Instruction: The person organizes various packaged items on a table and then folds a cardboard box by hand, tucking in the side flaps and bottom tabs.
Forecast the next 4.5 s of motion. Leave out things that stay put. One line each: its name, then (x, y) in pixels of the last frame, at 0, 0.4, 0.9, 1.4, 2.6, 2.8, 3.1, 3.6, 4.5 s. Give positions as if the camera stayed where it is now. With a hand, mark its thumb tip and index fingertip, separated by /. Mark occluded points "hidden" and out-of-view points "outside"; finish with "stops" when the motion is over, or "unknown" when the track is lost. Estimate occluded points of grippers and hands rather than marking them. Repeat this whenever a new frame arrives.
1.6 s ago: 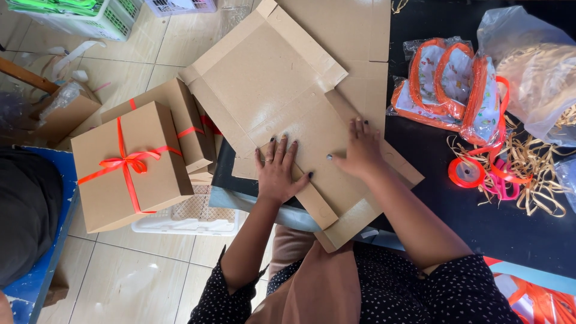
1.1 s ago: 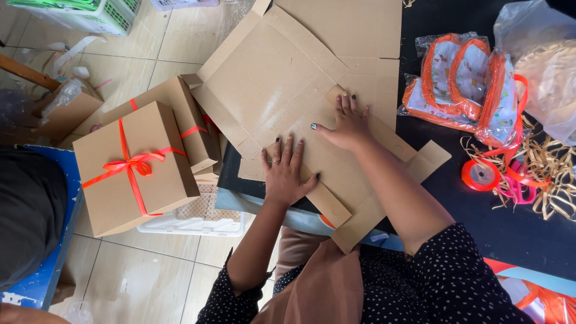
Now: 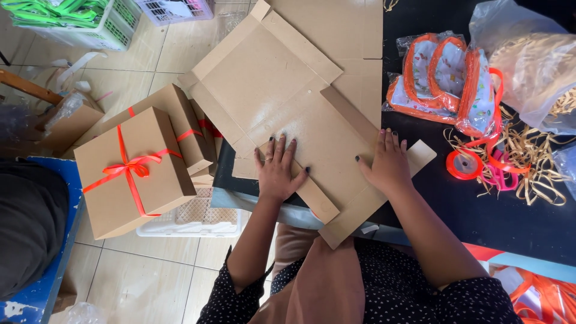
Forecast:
right hand: (360, 157)/(383, 132) (348, 85)/(350, 82) (324, 90)/(339, 79) (321, 92)/(338, 80) (317, 92)/(337, 76) (318, 92)/(336, 73) (320, 93)/(333, 74) (315, 99)/(330, 70) (316, 107)/(314, 95)

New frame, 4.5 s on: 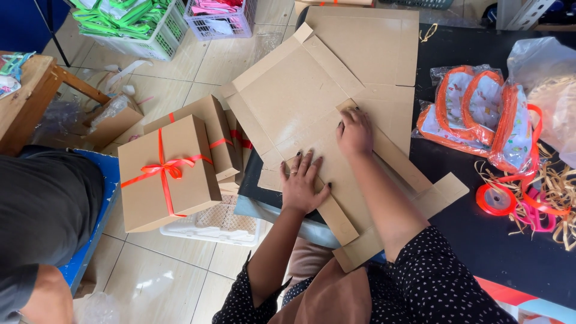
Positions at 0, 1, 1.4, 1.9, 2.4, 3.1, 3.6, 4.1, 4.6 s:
brown foldable cardboard box: (322, 135) (335, 151) (332, 152) (337, 128) (339, 127) (345, 131) (335, 132) (331, 133) (327, 130)
left hand: (329, 186)/(322, 158) (326, 189)/(324, 164) (338, 200)/(326, 169) (374, 205)/(370, 173) (377, 201)/(368, 176) (377, 207)/(377, 204) (399, 242)/(397, 243) (411, 220)/(423, 203) (402, 191)/(412, 192)
right hand: (342, 123)/(341, 111) (426, 238)/(424, 245) (418, 232)/(438, 210) (427, 191)/(445, 179) (389, 252)/(396, 224) (424, 214)/(421, 208) (423, 211)/(428, 199) (421, 209)/(419, 200) (399, 219)/(401, 215)

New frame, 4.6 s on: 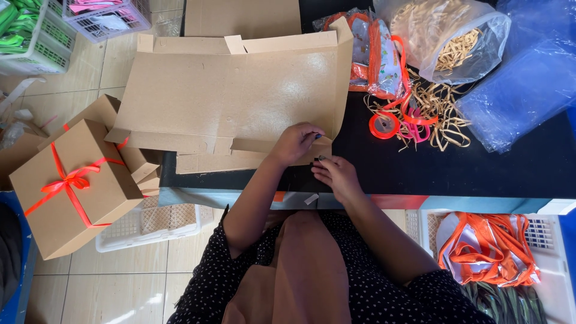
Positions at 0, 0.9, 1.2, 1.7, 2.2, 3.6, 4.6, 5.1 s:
brown foldable cardboard box: (234, 95) (236, 94) (234, 93) (237, 94) (233, 101) (255, 92) (237, 87) (239, 91)
left hand: (316, 134)/(324, 131) (319, 137)/(321, 137) (317, 133)/(319, 138) (320, 141)/(325, 140) (312, 159)/(322, 147) (259, 184)/(262, 179) (293, 177)/(293, 176) (283, 174)/(277, 169)
right hand: (322, 160)/(327, 158) (321, 152)/(320, 152) (319, 152)/(320, 152) (319, 154)/(321, 153) (319, 151)/(323, 157) (359, 132)/(361, 129) (309, 155)/(307, 160) (309, 154)/(306, 152)

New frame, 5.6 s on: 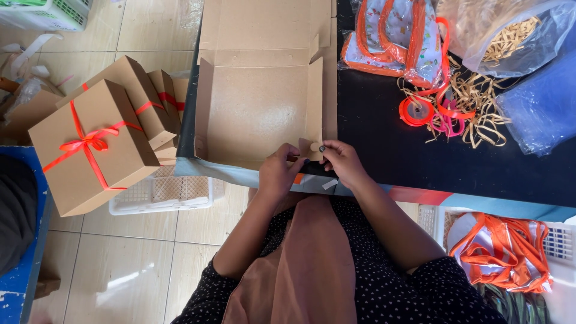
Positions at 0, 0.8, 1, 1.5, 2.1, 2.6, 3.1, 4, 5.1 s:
brown foldable cardboard box: (261, 70) (263, 72) (263, 72) (262, 73) (263, 73) (268, 76) (267, 75) (275, 72) (279, 68)
left hand: (304, 160)/(297, 155) (302, 160)/(298, 159) (303, 162)/(300, 160) (304, 162)/(301, 161) (301, 158)/(302, 154) (302, 159)/(305, 155) (303, 158)/(308, 154) (311, 173)/(313, 167) (259, 183)/(284, 152)
right hand: (324, 149)/(320, 145) (318, 155)/(314, 152) (317, 157)/(313, 153) (317, 159)/(313, 155) (314, 159)/(314, 155) (317, 162)/(314, 159) (318, 162)/(313, 160) (330, 140)/(324, 141) (340, 70)/(346, 70)

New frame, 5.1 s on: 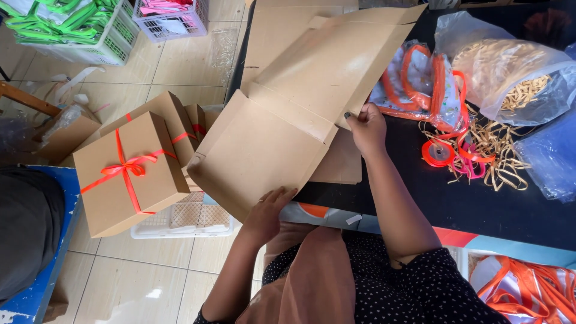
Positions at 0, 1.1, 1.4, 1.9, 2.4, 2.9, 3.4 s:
brown foldable cardboard box: (295, 112) (304, 121) (298, 124) (300, 125) (306, 127) (299, 131) (296, 130)
left hand: (271, 217)/(296, 189) (310, 165)/(317, 161) (306, 162)/(314, 159) (308, 164)/(313, 165) (326, 174)/(321, 167) (312, 166)/(312, 165) (315, 178)/(313, 171)
right hand: (350, 116)/(356, 115) (346, 159)/(356, 156) (330, 170)/(322, 180) (326, 180)/(322, 176) (355, 159)/(356, 160) (334, 180)/(337, 180) (342, 173)/(342, 173)

